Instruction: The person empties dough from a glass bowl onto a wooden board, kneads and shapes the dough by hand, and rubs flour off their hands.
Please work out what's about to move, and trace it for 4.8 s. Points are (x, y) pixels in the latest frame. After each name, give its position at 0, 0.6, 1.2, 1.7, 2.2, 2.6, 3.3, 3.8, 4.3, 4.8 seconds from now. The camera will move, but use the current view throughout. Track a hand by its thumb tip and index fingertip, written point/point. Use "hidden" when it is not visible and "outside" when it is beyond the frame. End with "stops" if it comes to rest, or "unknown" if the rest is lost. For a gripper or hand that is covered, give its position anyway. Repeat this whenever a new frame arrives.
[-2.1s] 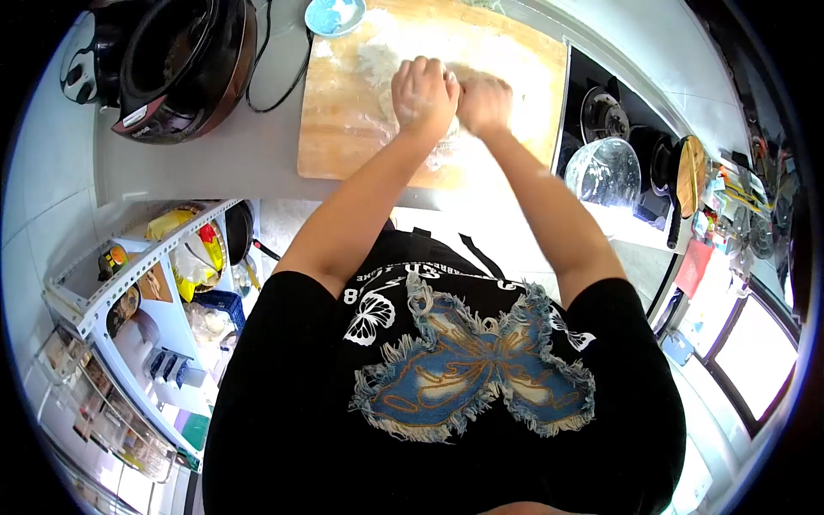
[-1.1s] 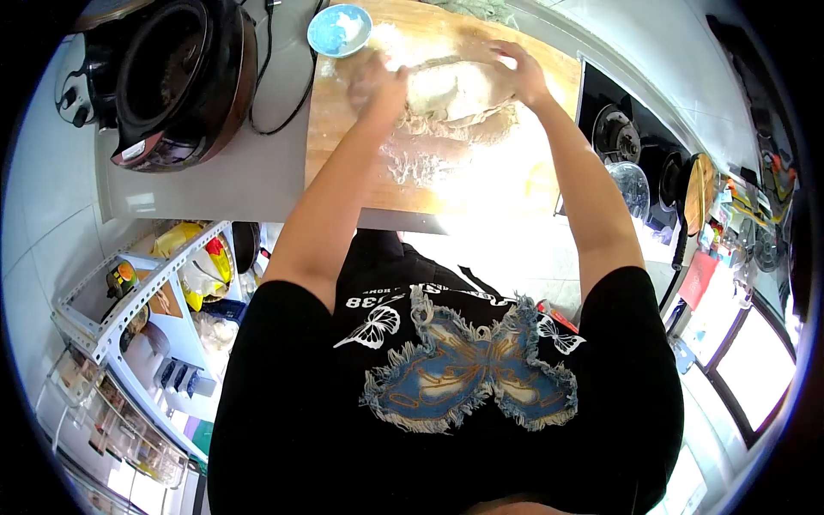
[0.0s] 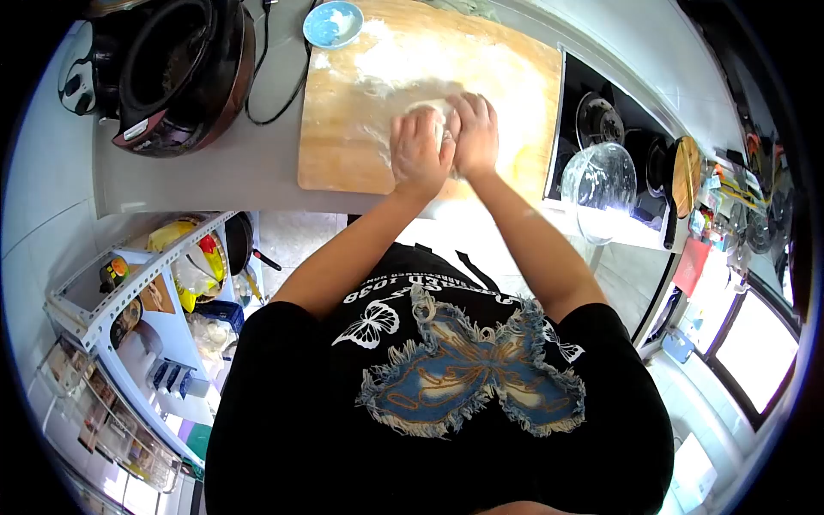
lump of pale dough: (440, 131) (436, 100) (458, 132) (437, 109) (452, 95) (457, 120) (456, 105) (469, 107) (480, 96) (480, 96)
left hand: (452, 139)/(448, 120) (430, 51)/(425, 55) (476, 136)/(446, 104) (438, 109)/(407, 93) (460, 100)/(451, 91) (468, 152)/(431, 125) (454, 109)/(418, 99) (448, 111)/(432, 82) (438, 152)/(415, 119) (478, 215)/(493, 190)
right hand: (453, 115)/(454, 100) (435, 57)/(440, 56) (454, 96)/(456, 96) (442, 68)/(441, 65) (435, 49)/(433, 54) (461, 106)/(456, 100) (440, 68)/(445, 63) (495, 96)/(493, 65) (515, 158)/(538, 148) (517, 160)/(527, 146)

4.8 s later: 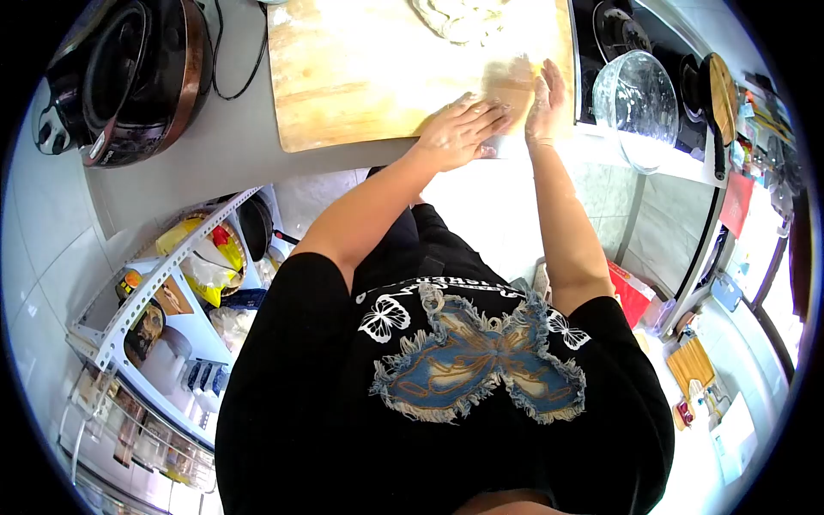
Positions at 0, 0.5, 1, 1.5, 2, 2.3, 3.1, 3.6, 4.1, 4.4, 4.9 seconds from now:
left hand: (496, 150)/(509, 117) (437, 86)/(451, 55) (422, 143)/(425, 137) (433, 64)/(417, 29) (362, 3)/outside outside outside outside (410, 0)/outside (442, 52)/(426, 44) (354, 8)/(389, 9)
right hand: (531, 76)/(540, 60) (540, 88)/(543, 79) (480, 128)/(483, 115) (446, 39)/(408, 49) outside outside outside outside outside outside (354, 11)/outside

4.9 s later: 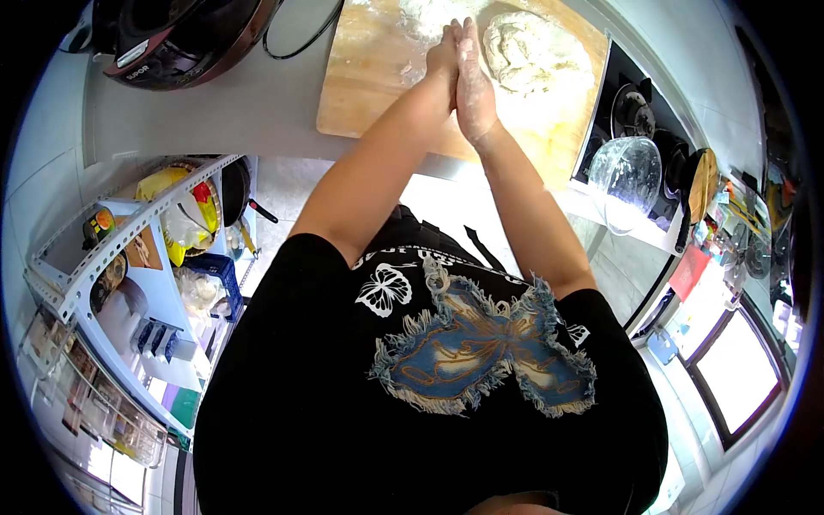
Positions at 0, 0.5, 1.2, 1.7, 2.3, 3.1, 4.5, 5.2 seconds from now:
lump of pale dough: (534, 53) (534, 53) (534, 53) (534, 53) (538, 52) (537, 63) (450, 76) (525, 88)
left hand: (448, 27)/(468, 37) (462, 13)/(484, 38) (464, 19)/(489, 43) (423, 30)/(470, 46) (483, 42)/(482, 28) (496, 67)/(498, 33) (454, 66)/(450, 31) (489, 75)/(467, 41)
right hand: (469, 41)/(472, 24) (461, 46)/(454, 42) (470, 34)/(450, 46) (476, 42)/(464, 28) (528, 78)/(537, 57) (563, 88)/(580, 65) (482, 60)/(493, 35) (553, 101)/(562, 88)

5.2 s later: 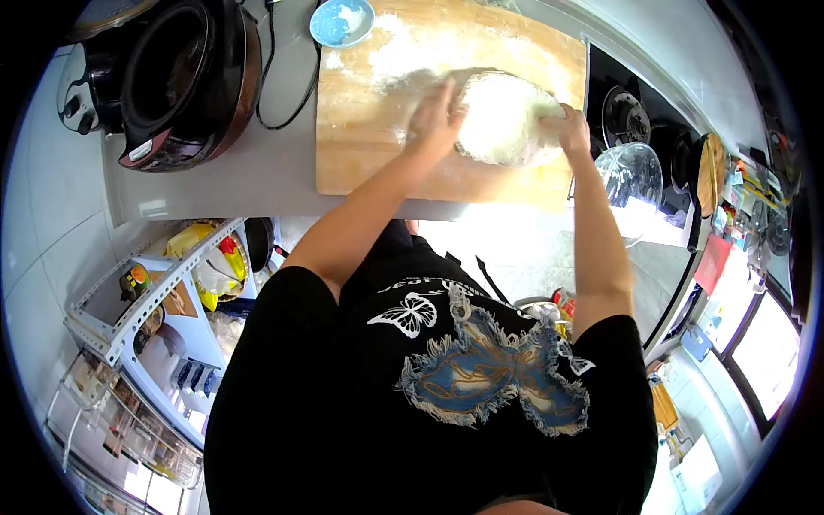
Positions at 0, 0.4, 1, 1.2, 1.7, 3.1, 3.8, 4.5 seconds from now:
lump of pale dough: (507, 118) (501, 120) (498, 120) (498, 120) (496, 121) (505, 110) (468, 87) (483, 96)
left hand: (467, 115)/(442, 85) (432, 115)/(430, 80) (447, 51)/(458, 24) (487, 45)/(492, 18) (456, 36)/(455, 9) (486, 97)/(474, 74) (490, 111)/(477, 61) (427, 88)/(453, 135)
right hand: (539, 125)/(548, 108) (540, 123)/(560, 112) (542, 121)/(558, 109) (541, 123)/(557, 110) (540, 124)/(557, 110) (534, 109)/(550, 102) (483, 50)/(495, 32) (511, 92)/(531, 73)

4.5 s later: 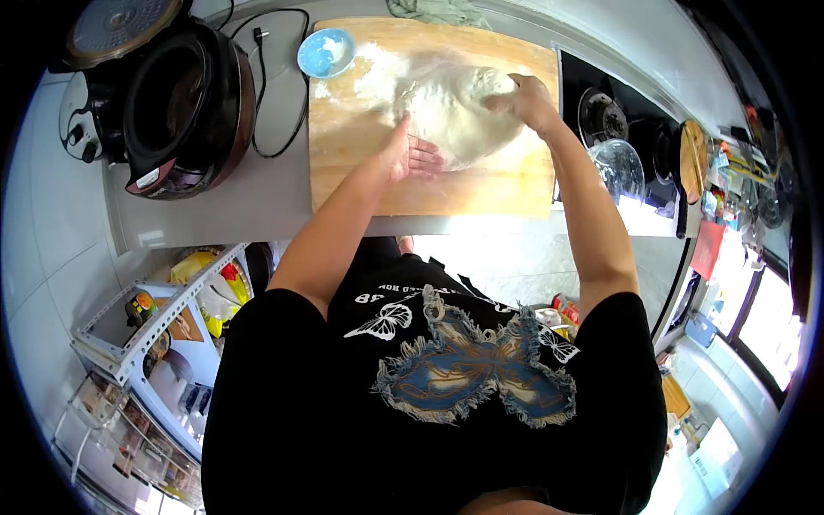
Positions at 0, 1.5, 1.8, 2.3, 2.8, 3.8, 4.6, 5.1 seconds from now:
lump of pale dough: (458, 113) (439, 140) (441, 128) (445, 125) (435, 114) (431, 107) (433, 111) (443, 95)
left hand: (407, 111)/(435, 152) (434, 156)/(433, 101) (437, 115)/(419, 84) (480, 147)/(465, 108) (434, 126)/(406, 95) (441, 124)/(407, 99) (459, 133)/(416, 118) (432, 113)/(393, 111)
right hand: (483, 106)/(503, 86) (454, 124)/(457, 112) (457, 80)/(457, 78) (460, 82)/(466, 86) (442, 76)/(444, 75) (432, 74)/(434, 72) (434, 79)/(435, 74) (457, 55)/(459, 41)

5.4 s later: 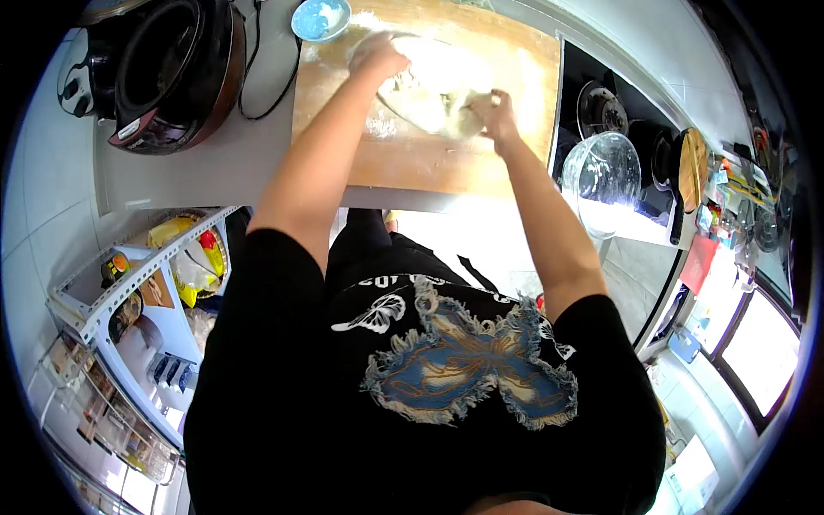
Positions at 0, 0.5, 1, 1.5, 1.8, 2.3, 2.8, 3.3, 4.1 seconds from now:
lump of pale dough: (430, 88) (432, 107) (416, 75) (443, 102) (430, 78) (442, 76) (446, 115) (414, 91) (438, 128)
left hand: (405, 64)/(397, 43) (447, 130)/(415, 82) (420, 73)/(400, 55) (453, 135)/(418, 94) (425, 87)/(396, 72) (430, 82)/(387, 73) (471, 140)/(470, 103) (420, 103)/(391, 69) (452, 161)/(409, 119)
right hand: (469, 103)/(490, 93) (443, 90)/(445, 80) (425, 30)/(434, 28) (449, 83)/(447, 75) (429, 41)/(429, 39) (489, 49)/(486, 42) (488, 85)/(484, 80) (428, 64)/(426, 65) (453, 106)/(447, 101)

